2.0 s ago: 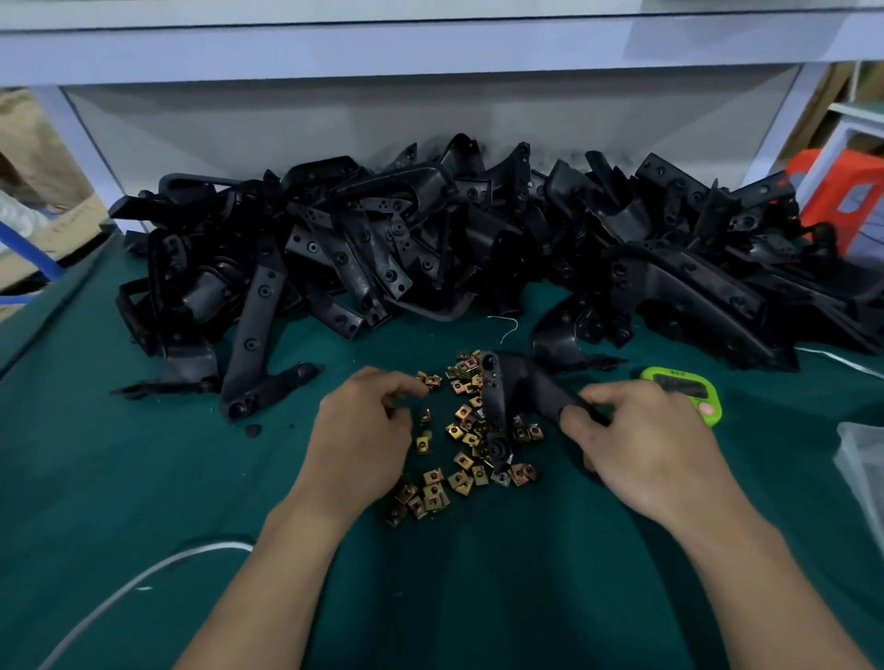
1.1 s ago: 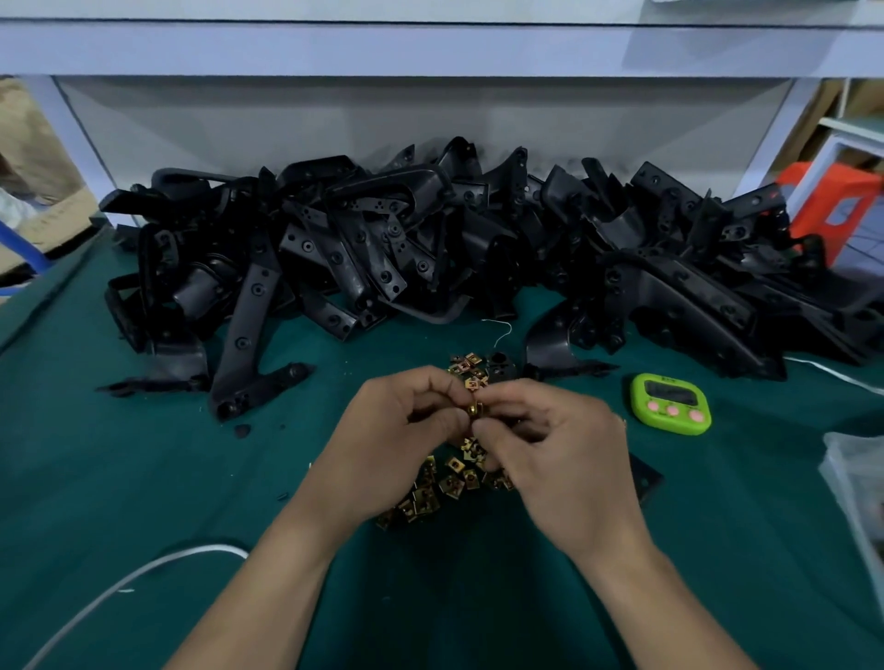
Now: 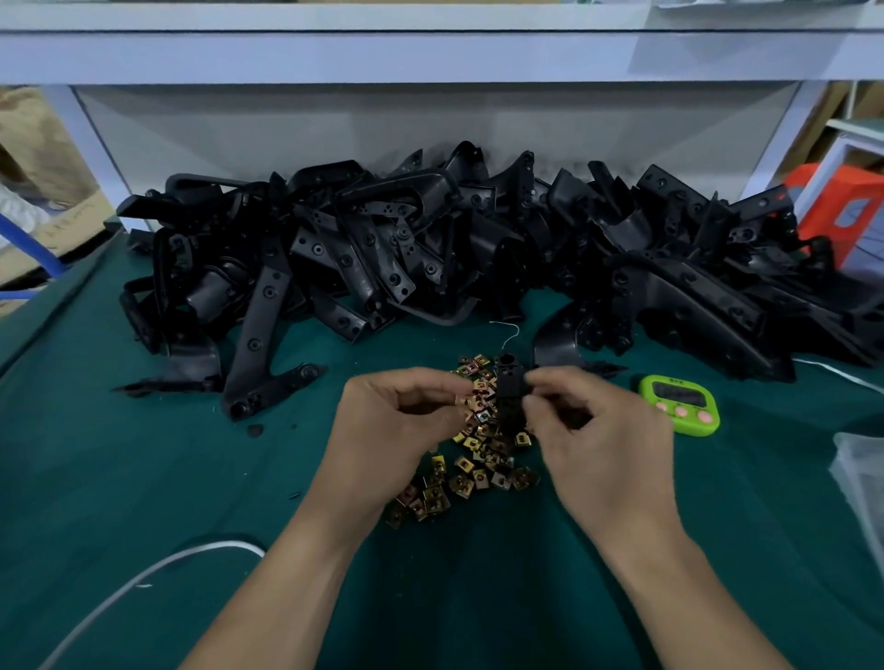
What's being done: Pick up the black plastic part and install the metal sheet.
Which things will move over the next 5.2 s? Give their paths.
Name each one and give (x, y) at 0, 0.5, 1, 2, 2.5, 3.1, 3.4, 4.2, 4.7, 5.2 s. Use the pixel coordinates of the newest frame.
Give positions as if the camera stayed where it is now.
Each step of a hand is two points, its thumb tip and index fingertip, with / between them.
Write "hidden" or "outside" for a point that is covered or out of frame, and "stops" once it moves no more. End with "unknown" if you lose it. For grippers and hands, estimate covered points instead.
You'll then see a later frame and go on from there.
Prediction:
black angled plastic bracket: (514, 387) (514, 387) (514, 387) (511, 394) (509, 397) (503, 402) (538, 384) stops
small brass metal clip: (468, 402) (481, 406) (476, 396) (449, 380) (453, 384) (486, 362) (501, 352) (494, 358) (502, 351) (501, 350)
left hand: (468, 417)/(475, 391) (476, 408)/(484, 398) (476, 402)/(480, 377) (444, 393)/(455, 367) (450, 388)/(455, 373) (460, 384)/(467, 406) (422, 400)/(435, 389) (443, 458)/(443, 455) (458, 410)/(468, 389) (456, 412)/(468, 383)
right hand: (526, 400)/(518, 379) (483, 414)/(476, 410) (518, 395)/(513, 396) (517, 420)/(513, 374) (517, 421)/(513, 377) (505, 434)/(504, 396) (527, 409)/(540, 380) (521, 415)/(533, 386) (522, 414)/(532, 381) (520, 413)/(531, 379)

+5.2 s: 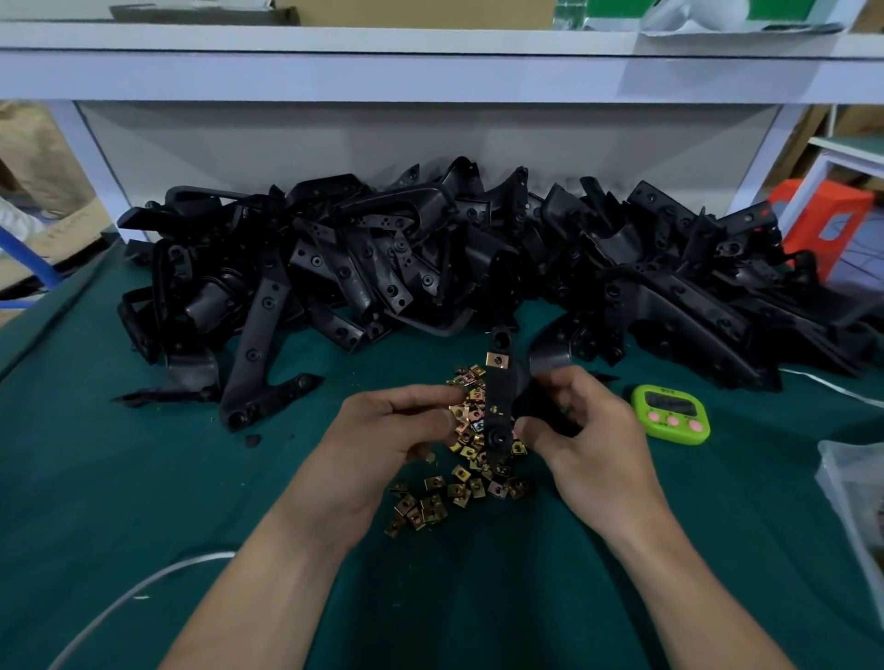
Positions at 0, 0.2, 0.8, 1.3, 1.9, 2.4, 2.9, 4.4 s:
black angled plastic bracket: (530, 397) (529, 397) (528, 396) (524, 400) (528, 394) (533, 396) (534, 396) (499, 401)
small brass metal clip: (497, 361) (496, 362) (492, 366) (484, 376) (491, 372) (498, 369) (499, 369) (487, 364)
small brass metal clip: (457, 410) (460, 405) (472, 419) (473, 426) (483, 421) (480, 418) (483, 421) (478, 407)
left hand: (453, 421)/(465, 392) (455, 406)/(470, 389) (472, 421)/(483, 408) (472, 425)/(478, 412) (473, 421)/(478, 414) (474, 415)/(492, 410) (477, 413)/(484, 425) (466, 408)/(481, 414)
right hand: (515, 423)/(526, 389) (513, 422)/(526, 389) (518, 423)/(524, 386) (518, 426)/(522, 394) (520, 422)/(530, 395) (521, 424)/(532, 395) (518, 423)/(532, 390) (503, 416)/(503, 404)

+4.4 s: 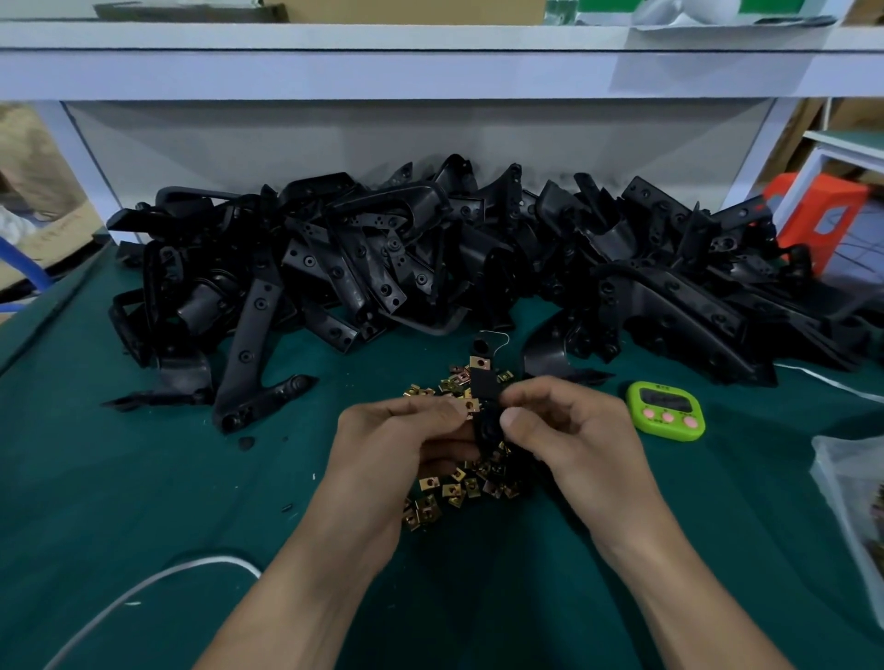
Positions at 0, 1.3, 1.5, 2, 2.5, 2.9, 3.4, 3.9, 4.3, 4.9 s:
black angled plastic bracket: (492, 401) (500, 401) (492, 400) (482, 390) (523, 364) (513, 361) (510, 359) (486, 384) (654, 408) outside
small brass metal clip: (479, 363) (469, 376) (475, 361) (467, 366) (499, 404) (527, 436) (459, 362) (429, 355) hidden hidden
small brass metal clip: (471, 406) (479, 425) (479, 408) (468, 410) (485, 415) (478, 425) hidden hidden hidden hidden
left hand: (460, 408)/(474, 414) (486, 432)/(482, 435) (456, 399)/(482, 417) (469, 420)/(475, 399) (476, 421)/(474, 388) (474, 439)/(467, 404) (463, 397)/(468, 389) (430, 366)/(431, 346) (567, 361)/(583, 399) outside
right hand: (497, 415)/(497, 403) (489, 443)/(484, 375) (498, 422)/(486, 379) (481, 428)/(489, 379) (521, 397)/(488, 381) (513, 406)/(484, 383) (529, 385)/(539, 335) (522, 425)/(518, 381) (713, 482)/(712, 434) outside

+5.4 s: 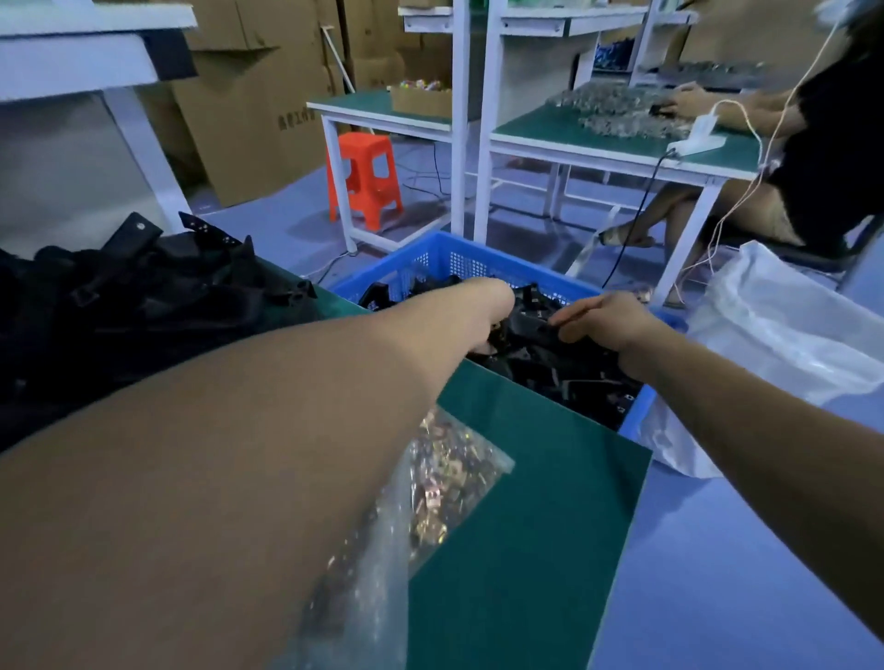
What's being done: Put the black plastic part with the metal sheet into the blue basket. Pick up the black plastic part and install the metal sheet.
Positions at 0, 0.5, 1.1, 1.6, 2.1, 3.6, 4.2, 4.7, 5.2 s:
left hand: (492, 310)/(489, 310) (455, 295)/(445, 288) outside outside outside unknown
right hand: (558, 337)/(552, 325) (510, 327)/(496, 330) outside outside outside outside outside outside outside

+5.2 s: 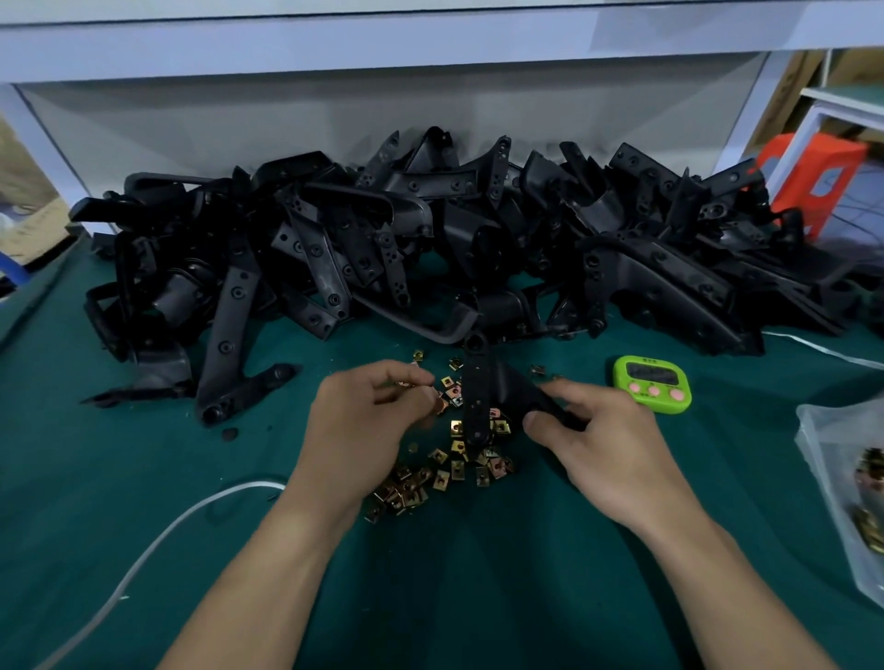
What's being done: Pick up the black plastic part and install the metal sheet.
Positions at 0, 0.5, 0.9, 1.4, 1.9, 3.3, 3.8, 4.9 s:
small brass metal clip: (437, 388) (437, 377) (420, 380) (441, 396) (435, 388) (436, 384) (440, 389) (487, 340)
left hand: (427, 394)/(435, 380) (431, 379)/(437, 364) (414, 374)/(414, 377) (436, 388)/(452, 382) (432, 408)/(439, 378) (431, 386)/(431, 367) (433, 390)/(439, 372) (425, 359)/(441, 367)

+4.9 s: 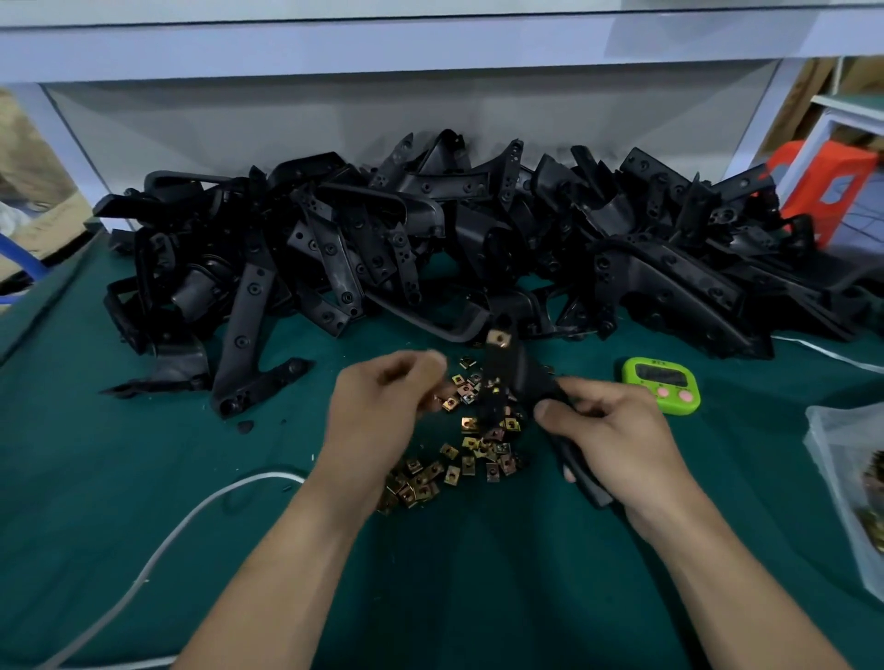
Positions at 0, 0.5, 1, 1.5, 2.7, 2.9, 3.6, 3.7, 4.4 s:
small brass metal clip: (499, 338) (509, 337) (505, 342) (501, 345) (496, 353) (498, 353) (494, 358) (490, 362) (475, 376)
small brass metal clip: hidden hidden hidden hidden (469, 390) (471, 396) (474, 408) (473, 412) (480, 424)
left hand: (439, 356)/(454, 364) (454, 446)/(451, 444) (410, 418)/(442, 421) (459, 412)/(443, 405) (464, 396)/(466, 373) (471, 402)/(471, 381) (473, 425)/(472, 403) (472, 430)/(470, 409) (474, 438)/(474, 410)
right hand: (536, 405)/(529, 388) (550, 399)/(545, 374) (546, 397)/(544, 376) (545, 399)/(543, 376) (538, 407)/(537, 380) stops

